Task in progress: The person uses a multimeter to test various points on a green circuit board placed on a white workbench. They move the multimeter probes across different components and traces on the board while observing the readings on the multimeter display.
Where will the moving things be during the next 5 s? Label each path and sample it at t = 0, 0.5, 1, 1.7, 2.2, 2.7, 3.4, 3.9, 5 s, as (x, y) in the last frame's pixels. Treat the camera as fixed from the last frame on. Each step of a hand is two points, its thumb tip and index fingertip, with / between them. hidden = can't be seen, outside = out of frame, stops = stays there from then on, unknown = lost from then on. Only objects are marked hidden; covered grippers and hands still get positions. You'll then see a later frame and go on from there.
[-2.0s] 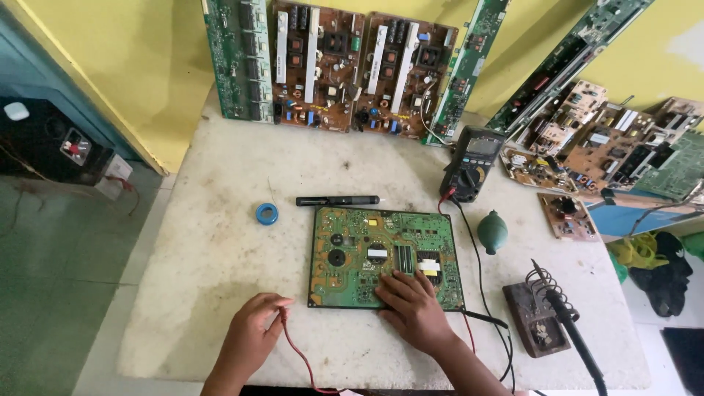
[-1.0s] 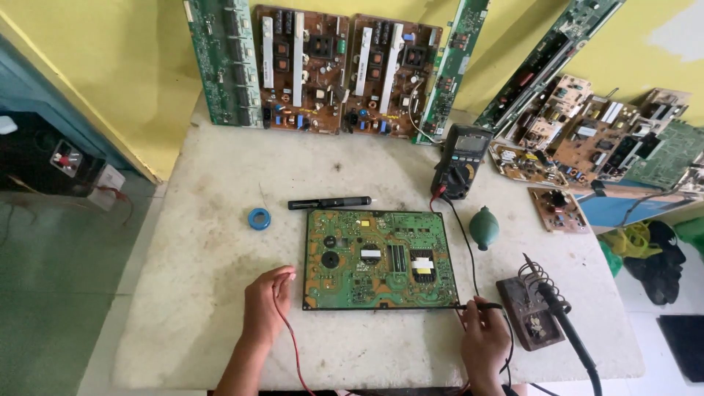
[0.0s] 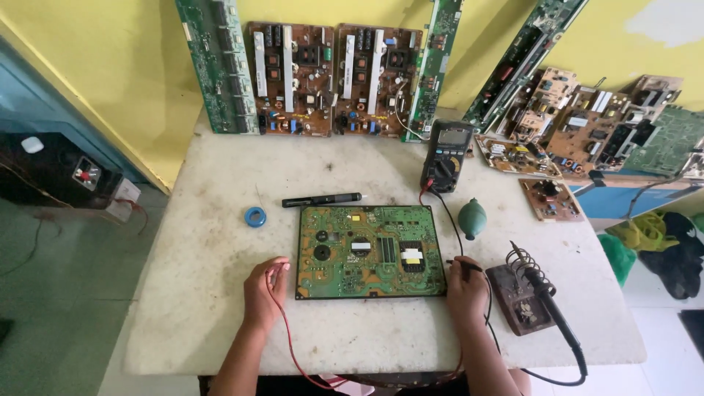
red multimeter probe: (272, 270) (274, 272) (274, 270) (285, 275) (284, 273) (280, 273) (260, 262) (288, 230) (287, 214)
black multimeter probe: (466, 265) (467, 268) (461, 267) (459, 266) (461, 264) (461, 267) (463, 267) (490, 253) (492, 243)
left hand: (287, 267)/(287, 260) (287, 269)/(289, 261) (287, 268)/(288, 261) (313, 306)/(294, 262) (310, 289)/(295, 257) (297, 272)/(291, 256) (271, 257)/(275, 250) (297, 228)/(302, 222) (293, 211)/(296, 205)
right hand: (457, 266)/(456, 261) (455, 268)/(457, 262) (419, 298)/(469, 253) (420, 290)/(453, 258) (427, 287)/(467, 258) (415, 310)/(437, 285) (450, 283)/(463, 276) (483, 250)/(484, 248) (490, 244)/(495, 246)

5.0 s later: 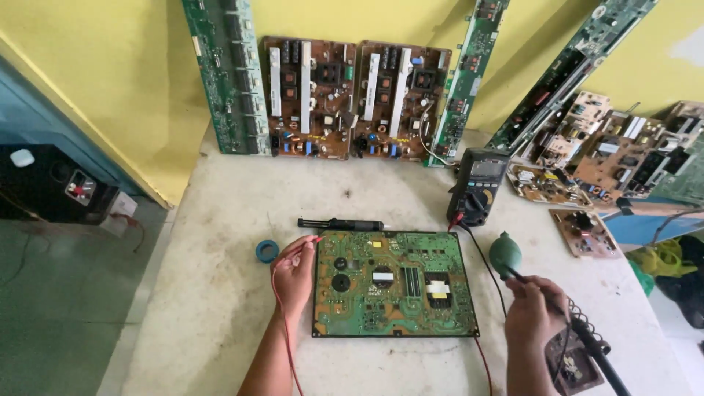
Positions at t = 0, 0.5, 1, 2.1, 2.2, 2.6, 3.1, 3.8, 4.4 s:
black multimeter probe: (528, 285) (472, 265) (477, 260) (469, 261) stops
left hand: (309, 245)/(312, 237) (314, 251)/(317, 244) (313, 249)/(317, 242) (310, 249)/(315, 243) (311, 249)/(315, 242) (312, 249)/(317, 242) (320, 252)/(323, 243) stops
right hand: (525, 286)/(533, 289) (472, 270)/(477, 272) (473, 260)/(478, 258) (466, 262)/(474, 269) stops

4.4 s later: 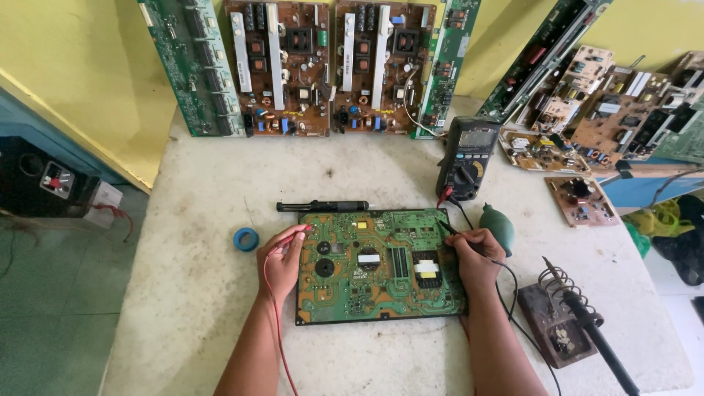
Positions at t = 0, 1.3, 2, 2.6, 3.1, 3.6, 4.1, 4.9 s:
red multimeter probe: (292, 238) (381, 222) (385, 231) stops
left hand: (302, 233)/(305, 224) (395, 222)/(401, 218) (400, 230)/(403, 223) stops

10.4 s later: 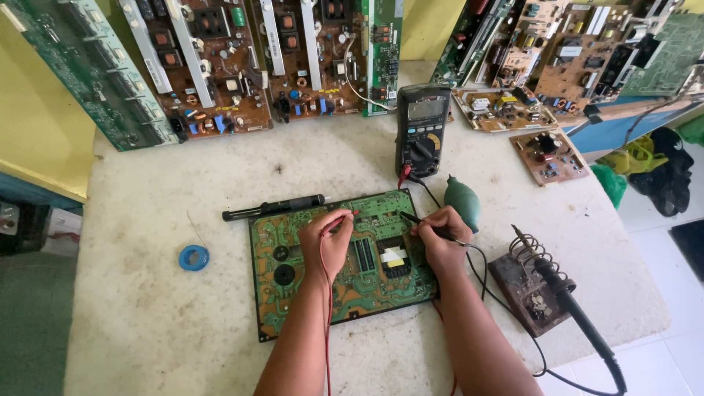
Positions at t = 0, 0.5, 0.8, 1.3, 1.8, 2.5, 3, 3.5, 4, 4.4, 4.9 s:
red multimeter probe: (337, 222) (336, 222) (336, 222) (337, 221) (336, 222) (355, 238) stops
black multimeter probe: (425, 224) (425, 224) (424, 224) (424, 224) (424, 225) (426, 225) (426, 223) (412, 234) stops
left hand: (350, 219)/(352, 212) (350, 220)/(351, 213) (350, 219)/(351, 213) (350, 219)/(352, 212) (350, 219)/(352, 212) (367, 234)/(370, 229) (361, 232)/(363, 226) stops
right hand: (423, 223)/(429, 228) (423, 224)/(428, 229) (423, 224)/(428, 229) (423, 224)/(428, 227) (422, 224)/(428, 229) (423, 224)/(429, 227) (425, 223)/(430, 228) (405, 233)/(416, 237) stops

